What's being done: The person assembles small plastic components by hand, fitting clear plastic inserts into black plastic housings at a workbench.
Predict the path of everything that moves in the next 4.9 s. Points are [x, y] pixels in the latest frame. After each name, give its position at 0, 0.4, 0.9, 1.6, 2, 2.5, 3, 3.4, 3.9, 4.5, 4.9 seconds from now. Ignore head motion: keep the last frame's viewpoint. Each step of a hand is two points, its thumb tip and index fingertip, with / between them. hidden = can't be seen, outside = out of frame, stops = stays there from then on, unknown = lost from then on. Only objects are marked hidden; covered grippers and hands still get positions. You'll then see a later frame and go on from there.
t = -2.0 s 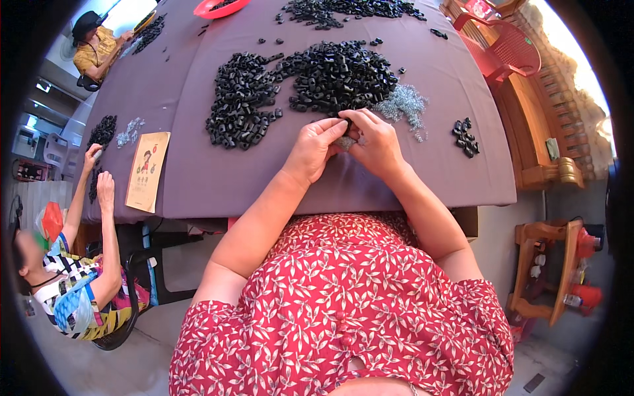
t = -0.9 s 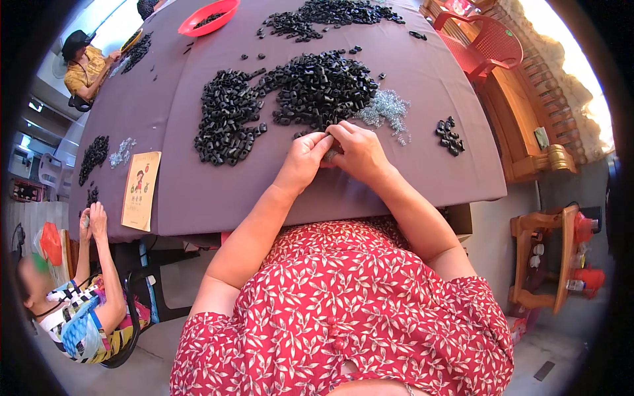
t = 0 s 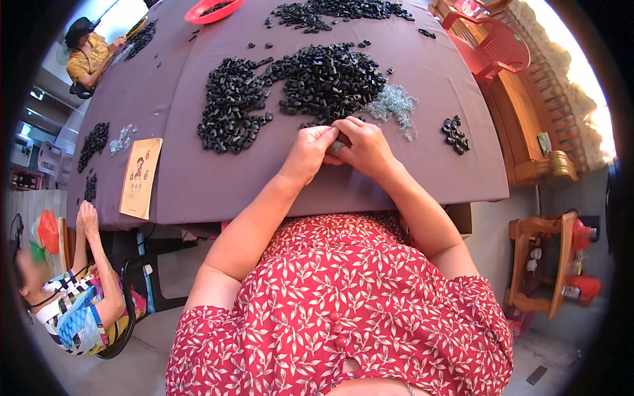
black plastic clip assembly: hidden [349, 117] [438, 123] [432, 120] stops
black plastic housing: hidden hidden hidden hidden hidden hidden hidden [327, 137] [331, 130] [338, 138] [345, 146]
left hand: [335, 129]/[345, 136] [321, 120]/[338, 134] [283, 106]/[294, 103] [299, 111]/[306, 108] [304, 115]/[309, 109] [307, 116]/[312, 110] [325, 137]/[323, 130] [327, 141]/[326, 135] [333, 134]/[333, 129] [340, 143]/[342, 133] [341, 149]/[347, 140]
right hand: [336, 145]/[337, 131] [349, 130]/[349, 112] [430, 128]/[439, 113] [367, 134]/[356, 119] [388, 126]/[380, 111] [389, 134]/[385, 124] [393, 129]/[389, 117] [387, 132]/[385, 122] [375, 139]/[374, 125] [355, 143]/[351, 137] [351, 147]/[350, 135]

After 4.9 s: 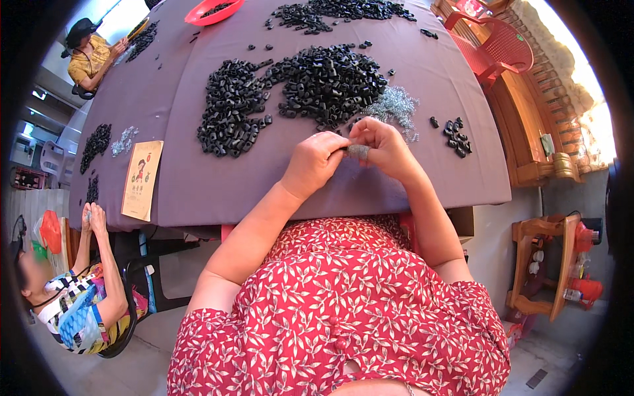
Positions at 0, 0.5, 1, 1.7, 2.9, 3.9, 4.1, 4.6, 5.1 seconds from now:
black plastic housing: [346, 148] [322, 117] [320, 119] [341, 134] [344, 136] [338, 130] [338, 129] [337, 128] [344, 135]
small black plastic piece: hidden [335, 152] [334, 147] [351, 129] [349, 135] [354, 142] [354, 142] [353, 135] [353, 128]
small clear insert: [349, 145] [321, 116] [320, 119] hidden hidden hidden hidden hidden hidden
left hand: [342, 151]/[348, 142] [323, 123]/[324, 117] [321, 122]/[322, 116] [341, 139]/[345, 131] [344, 143]/[345, 136] [340, 137]/[342, 131] [338, 136]/[340, 130] [337, 135]/[338, 128] [344, 142]/[347, 135]
right hand: [352, 149]/[351, 137] [352, 143]/[351, 135] [348, 158]/[341, 144] [359, 138]/[354, 126] [353, 144]/[349, 130] [377, 130]/[370, 115] [374, 136]/[367, 125] [365, 154]/[356, 141] [357, 137]/[357, 128]

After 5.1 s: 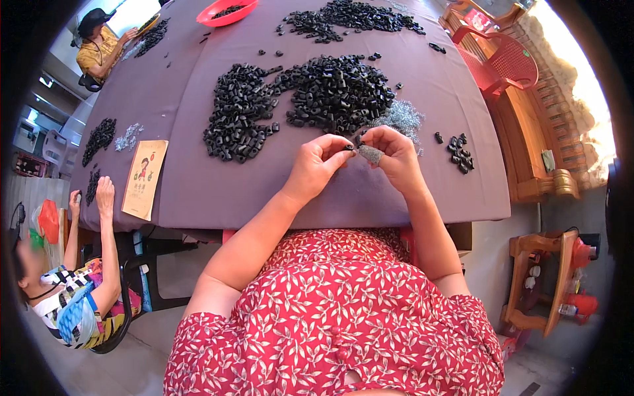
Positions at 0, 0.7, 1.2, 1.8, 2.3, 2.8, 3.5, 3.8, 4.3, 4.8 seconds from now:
black plastic housing: [350, 148] [352, 151] [350, 147] [332, 138] hidden hidden hidden [340, 142] stops
left hand: [349, 154]/[353, 147] [351, 159]/[353, 152] [349, 154]/[352, 148] [327, 136]/[336, 133] [331, 137]/[344, 137] [336, 138]/[349, 141] [337, 138]/[349, 145] [329, 136]/[344, 141] [333, 135]/[343, 138] [337, 140]/[340, 137]
right hand: [362, 150]/[363, 141] [359, 153]/[358, 145] [358, 156]/[354, 144] [337, 153]/[326, 124] [334, 154]/[329, 131] [334, 159]/[332, 134] [334, 157]/[333, 134] [335, 153]/[333, 132] [331, 155]/[328, 129] [337, 155]/[334, 127]

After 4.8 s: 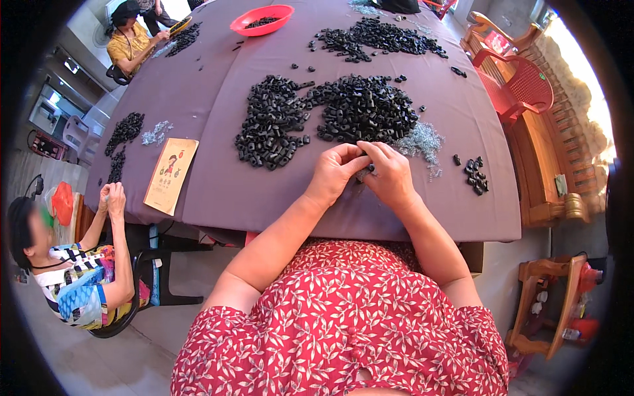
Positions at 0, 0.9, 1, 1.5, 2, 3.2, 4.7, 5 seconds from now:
left hand: [363, 156]/[366, 153] [363, 156]/[372, 157] [363, 157]/[371, 159] [364, 158]/[370, 157] [359, 156]/[370, 159] [362, 156]/[369, 166] [361, 153]/[371, 162] [361, 156]/[370, 161]

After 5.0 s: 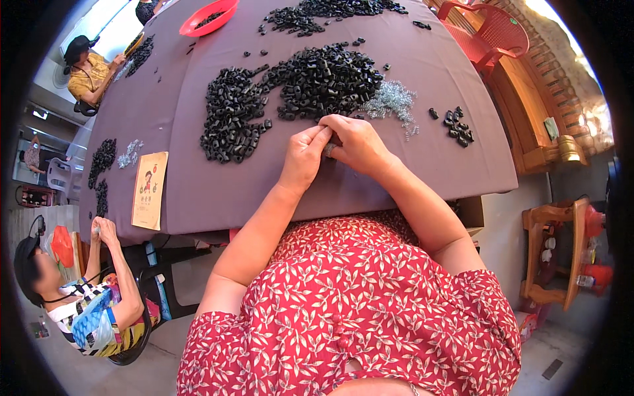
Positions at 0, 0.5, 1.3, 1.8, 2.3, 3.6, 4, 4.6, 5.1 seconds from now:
black plastic housing: hidden [327, 128] hidden hidden [436, 109] [433, 114] stops
black plastic housing: hidden hidden hidden hidden hidden hidden [335, 140] [328, 128] [337, 139]
left hand: [326, 128]/[338, 131] [318, 124]/[334, 124] [327, 127]/[337, 131] [323, 127]/[334, 132] [302, 113]/[314, 116] [331, 147]/[331, 136] [334, 147]/[327, 145] [326, 130]/[329, 127] [337, 149]/[336, 140]
right hand: [330, 146]/[325, 125] [328, 142]/[326, 123] [331, 142]/[327, 124] [330, 140]/[326, 121] [436, 114]/[437, 104] [390, 128]/[382, 121] [393, 125]/[385, 113] [389, 136]/[388, 126] [385, 130]/[382, 117]

